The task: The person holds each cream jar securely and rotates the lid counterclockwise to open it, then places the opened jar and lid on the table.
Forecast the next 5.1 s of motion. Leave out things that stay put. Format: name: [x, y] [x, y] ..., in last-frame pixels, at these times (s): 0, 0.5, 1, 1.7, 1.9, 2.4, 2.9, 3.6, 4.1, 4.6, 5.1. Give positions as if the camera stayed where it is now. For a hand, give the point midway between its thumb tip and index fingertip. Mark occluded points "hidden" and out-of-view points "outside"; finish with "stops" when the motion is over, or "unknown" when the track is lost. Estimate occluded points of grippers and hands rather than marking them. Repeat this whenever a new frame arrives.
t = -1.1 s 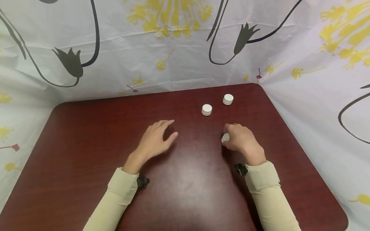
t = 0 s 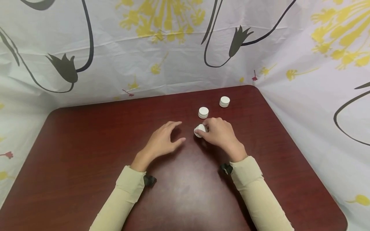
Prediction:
small white cream jar: [199, 133] [189, 133] [181, 133] [176, 133] [175, 132] [175, 132] [173, 132] stops
white round jar lid: [201, 130] [190, 129] [183, 129] [178, 129] [177, 129] stops
left hand: [187, 130] [185, 132] [183, 130] [183, 132] [182, 132] [181, 131] [180, 132] stops
right hand: [204, 133] [192, 130] [185, 130] [181, 129] [180, 129] [179, 128] [176, 128] [176, 126] stops

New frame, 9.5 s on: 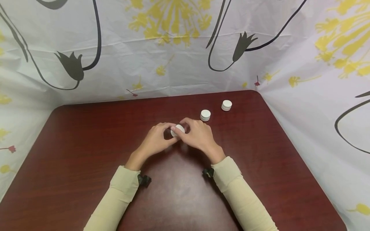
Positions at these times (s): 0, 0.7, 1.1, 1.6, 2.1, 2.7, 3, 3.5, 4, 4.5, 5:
small white cream jar: [175, 133] [174, 133] [172, 132] [169, 131] [164, 132] [164, 132] [164, 133] [166, 131] hidden hidden hidden
left hand: [182, 133] [180, 132] [179, 132] [174, 132] [170, 132] [169, 133] [169, 133] [178, 126] [188, 120] [194, 119] [194, 119]
right hand: [180, 127] [179, 128] [180, 125] [179, 129] [175, 131] [178, 132] [178, 132] [184, 123] [194, 115] [202, 111] [205, 113]

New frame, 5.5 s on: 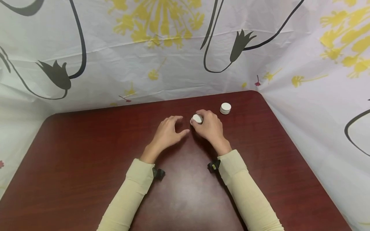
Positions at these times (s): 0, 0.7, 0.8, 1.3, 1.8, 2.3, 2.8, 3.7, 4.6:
small white cream jar: [196, 121] [181, 127] [178, 128] [174, 130] stops
white round jar lid: [197, 118] [183, 124] [181, 124] [176, 127] stops
left hand: [189, 124] [185, 126] [184, 127] [179, 130] stops
right hand: [198, 117] [184, 122] [182, 123] [178, 126] stops

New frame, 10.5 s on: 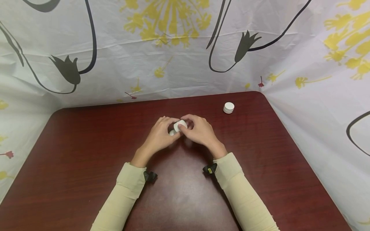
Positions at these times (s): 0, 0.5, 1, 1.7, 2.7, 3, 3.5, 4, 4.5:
small white cream jar: [178, 127] [178, 127] [178, 127] [179, 127] [189, 129] [192, 131] [193, 132] stops
white round jar lid: [182, 124] [182, 125] [182, 123] [183, 124] [201, 129] [205, 131] stops
left hand: [184, 127] [183, 127] [184, 127] [184, 127] [195, 130] [197, 132] [199, 134] stops
right hand: [183, 123] [183, 122] [183, 123] [183, 124] [202, 129] [205, 132] [208, 134] stops

